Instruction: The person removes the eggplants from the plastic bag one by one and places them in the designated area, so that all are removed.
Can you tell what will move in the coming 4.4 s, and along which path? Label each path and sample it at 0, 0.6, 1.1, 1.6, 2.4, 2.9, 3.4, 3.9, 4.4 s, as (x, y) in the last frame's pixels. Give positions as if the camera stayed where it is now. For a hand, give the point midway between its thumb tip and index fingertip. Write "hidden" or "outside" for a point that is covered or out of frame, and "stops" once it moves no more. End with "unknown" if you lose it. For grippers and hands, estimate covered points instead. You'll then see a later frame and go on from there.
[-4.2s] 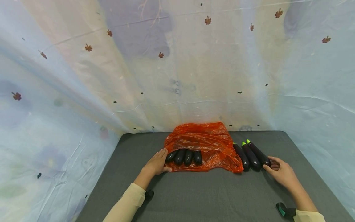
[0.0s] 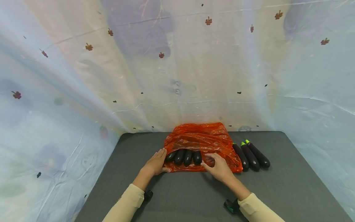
dark purple eggplant with green stem: (197, 157) (197, 157) (197, 157) (197, 156) (198, 157) (200, 157) (202, 157) (205, 159) (209, 159)
right hand: (201, 160) (197, 161) (197, 161) (196, 161) (197, 161) (200, 161) (203, 162) (206, 164) (211, 165)

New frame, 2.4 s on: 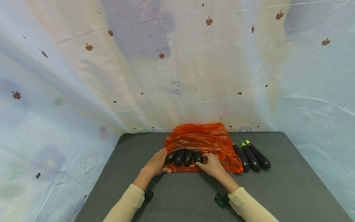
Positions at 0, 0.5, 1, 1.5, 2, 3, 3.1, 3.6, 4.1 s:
dark purple eggplant with green stem: (198, 157) (200, 157) (202, 158) (205, 159) (209, 159) (219, 162) (220, 162) (225, 163) (230, 159)
right hand: (197, 161) (200, 162) (203, 163) (206, 164) (211, 166) (222, 169) (223, 169) (230, 169) (236, 167)

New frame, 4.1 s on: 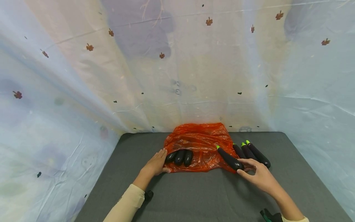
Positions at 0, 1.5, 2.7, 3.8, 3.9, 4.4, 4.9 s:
dark purple eggplant with green stem: (230, 159) (254, 149) (266, 151) (269, 154) stops
right hand: (236, 166) (259, 156) (271, 156) (275, 161) (275, 162) (274, 162) (277, 160)

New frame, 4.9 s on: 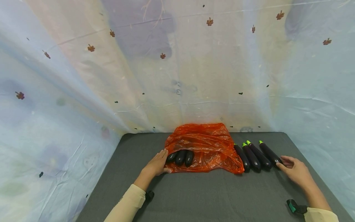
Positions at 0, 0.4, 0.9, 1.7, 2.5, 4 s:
right hand: (278, 160) (276, 157) (264, 156) (242, 156) (218, 159) (189, 162)

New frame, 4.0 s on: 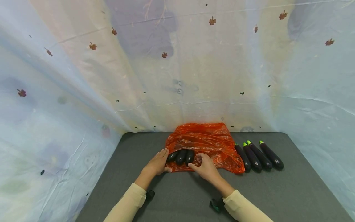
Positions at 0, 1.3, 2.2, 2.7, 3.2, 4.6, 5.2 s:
long curved dark eggplant: (190, 157) (190, 157) (193, 156) (197, 156) (201, 155) (212, 156) (221, 153)
right hand: (190, 161) (188, 162) (192, 161) (197, 160) (203, 159) (220, 159) (232, 156)

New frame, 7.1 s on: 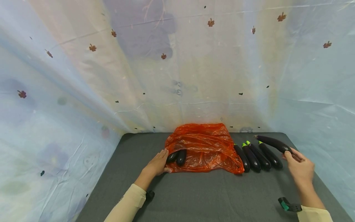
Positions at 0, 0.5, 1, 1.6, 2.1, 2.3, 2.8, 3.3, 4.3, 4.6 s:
long curved dark eggplant: (275, 143) (281, 143) (281, 147) (279, 150) (278, 151) (278, 151) (277, 152) (277, 153) (275, 150) (275, 150)
right hand: (287, 150) (292, 152) (293, 154) (291, 159) (288, 162) (288, 164) (287, 166) (288, 166) (274, 158) (264, 157)

